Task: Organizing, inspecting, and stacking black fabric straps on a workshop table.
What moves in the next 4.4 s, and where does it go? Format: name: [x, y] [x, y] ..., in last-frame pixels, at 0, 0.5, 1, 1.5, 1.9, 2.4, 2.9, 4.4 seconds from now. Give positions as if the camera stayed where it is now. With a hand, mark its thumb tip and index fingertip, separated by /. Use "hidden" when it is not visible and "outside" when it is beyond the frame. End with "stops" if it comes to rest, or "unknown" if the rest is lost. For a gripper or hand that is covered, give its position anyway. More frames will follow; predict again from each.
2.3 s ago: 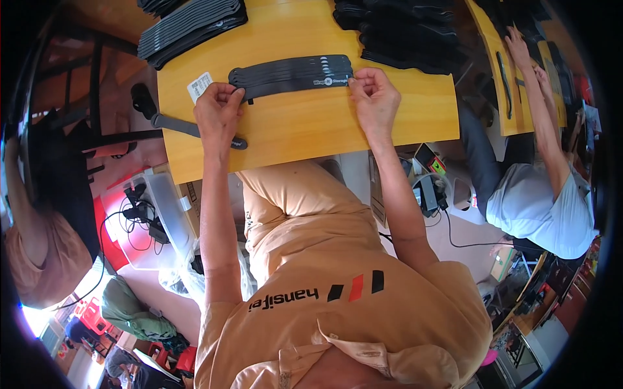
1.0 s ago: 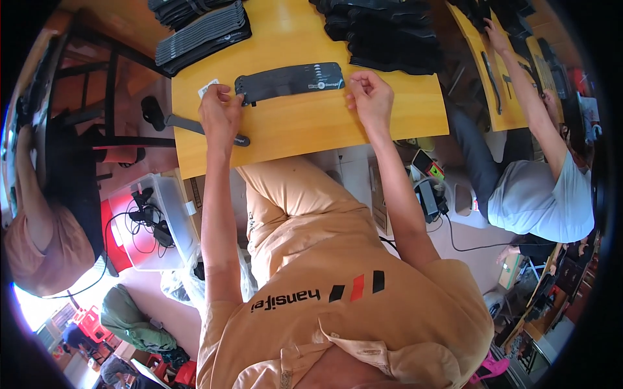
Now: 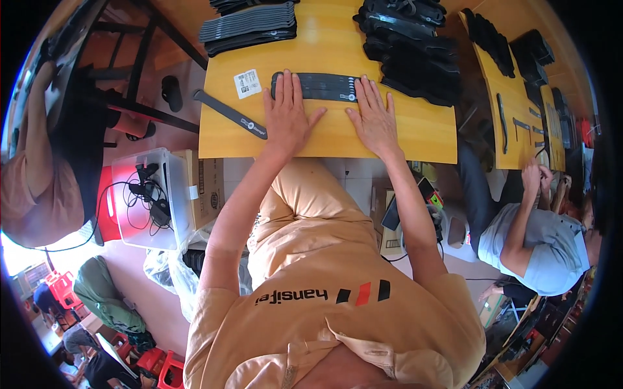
black fabric strap with white logo: [230, 113] [229, 110] [300, 171] [309, 195] [306, 200] stops
left hand: [322, 108]/[294, 75] [256, 135]/[263, 118] [297, 186]/[296, 170] [298, 188]/[297, 176] [298, 198]/[297, 191] [296, 199]/[297, 194] [294, 203]/[295, 196] [292, 196]/[298, 198]

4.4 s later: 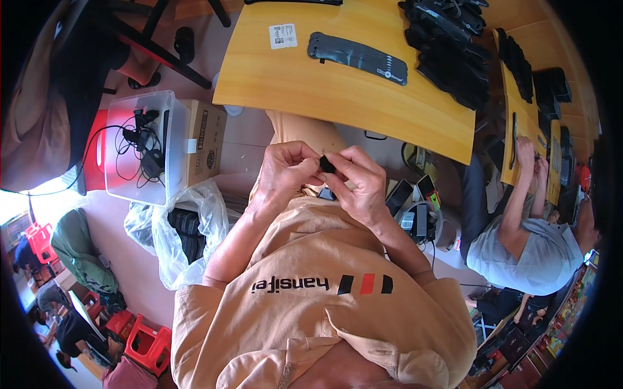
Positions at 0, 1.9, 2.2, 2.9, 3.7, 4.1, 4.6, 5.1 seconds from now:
black fabric strap with white logo: [326, 167] [347, 186] [345, 187] [345, 193] [345, 180] [343, 184] [339, 184] [348, 177]
left hand: [315, 159]/[319, 163] [347, 163]/[343, 179] [348, 163]/[340, 180] [348, 163]/[342, 174] [343, 165]/[341, 179] [340, 170]/[339, 183] [334, 178]/[335, 189] [341, 172]/[349, 181]
right hand: [325, 176]/[328, 153] [354, 171]/[353, 166] [351, 171]/[349, 171] [353, 166]/[346, 166] [353, 166]/[348, 161] [349, 174]/[347, 167] [342, 186]/[341, 178] [355, 173]/[354, 169]

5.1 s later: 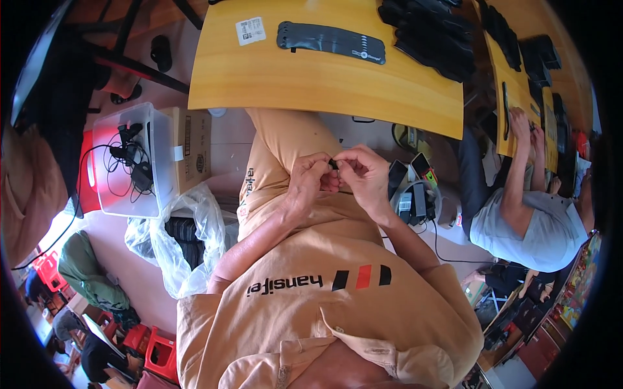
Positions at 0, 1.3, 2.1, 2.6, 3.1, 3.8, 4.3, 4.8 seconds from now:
black fabric strap with white logo: [334, 166] [333, 177] [328, 168] [326, 155] [302, 165] [244, 103] [241, 60] [241, 60]
black fabric strap with white logo: hidden hidden hidden [225, 164] [217, 160] [166, 157] [180, 163] [267, 170]
left hand: [326, 161]/[336, 170] [337, 149]/[329, 169] [323, 147]/[323, 169] [174, 164]/[174, 183] [165, 147]/[171, 162] [129, 180]/[139, 193] [141, 178]/[154, 192] [244, 153]/[258, 176]
right hand: [341, 161]/[339, 157] [342, 154]/[339, 172] [335, 145]/[332, 169] [375, 141]/[379, 162] [352, 136]/[354, 157] [302, 56]/[282, 72] [307, 75]/[303, 70] [269, 174]/[254, 156]

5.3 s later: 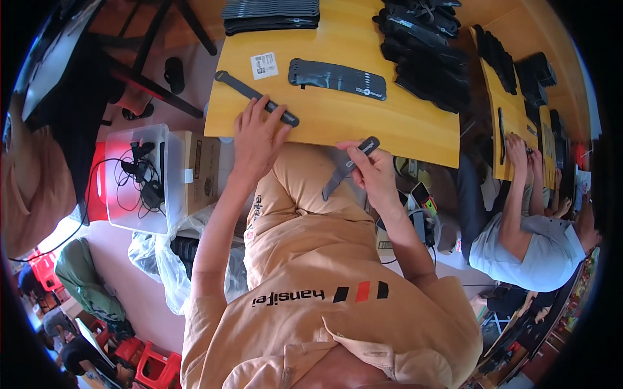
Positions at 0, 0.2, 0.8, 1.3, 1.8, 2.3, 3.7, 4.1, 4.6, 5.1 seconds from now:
black fabric strap with white logo: [347, 167] [346, 161] [350, 147] [340, 99] [338, 91] stops
left hand: [285, 128]/[282, 105] [284, 132]/[279, 106] [307, 159]/[310, 161] [295, 93]/[297, 92] [290, 87]/[289, 83] [291, 86]/[287, 82] stops
right hand: [351, 148]/[339, 147] [358, 141]/[347, 142] [389, 138]/[380, 136] [388, 111]/[385, 111] [382, 105]/[383, 105] stops

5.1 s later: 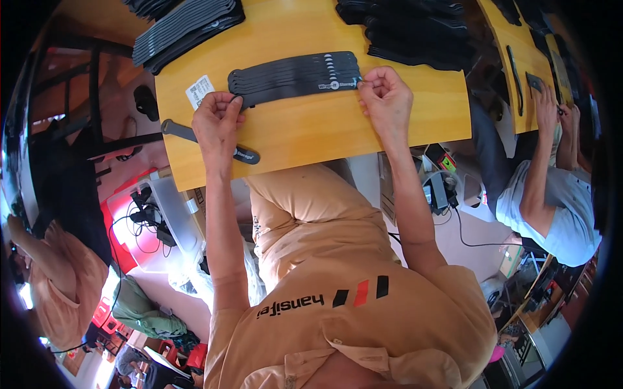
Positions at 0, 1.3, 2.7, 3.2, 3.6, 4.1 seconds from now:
black fabric strap with white logo: [199, 137] [199, 137] [199, 137] [199, 137] [199, 137] [213, 170]
left hand: [238, 98]/[235, 99] [238, 93]/[229, 95] [335, 108]/[295, 55] [302, 85]/[262, 50] [243, 117]/[233, 83] [246, 162]/[237, 149]
right hand: [361, 84]/[365, 81] [359, 78]/[362, 77] [325, 95]/[326, 55] unknown

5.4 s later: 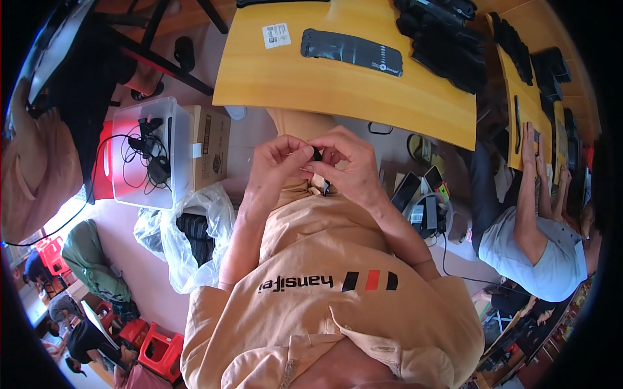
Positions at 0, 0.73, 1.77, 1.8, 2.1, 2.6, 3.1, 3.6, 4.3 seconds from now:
black fabric strap with white logo: [319, 165] [320, 163] [321, 159] [321, 159] [320, 158] [322, 158] [334, 158] [353, 164] [350, 169]
left hand: [307, 147]/[310, 150] [309, 153]/[310, 145] [311, 150]/[310, 148] [311, 150]/[310, 149] [306, 151]/[312, 151] [304, 148]/[312, 150] [318, 150]/[323, 151] [346, 157]/[347, 162] [346, 157]/[347, 161]
right hand: [313, 163]/[313, 146] [314, 163]/[309, 139] [320, 161]/[315, 138] [320, 161]/[316, 138] [320, 161]/[315, 141] [323, 163]/[318, 145] [335, 161]/[336, 150] [361, 165]/[360, 160] [358, 163]/[361, 161]

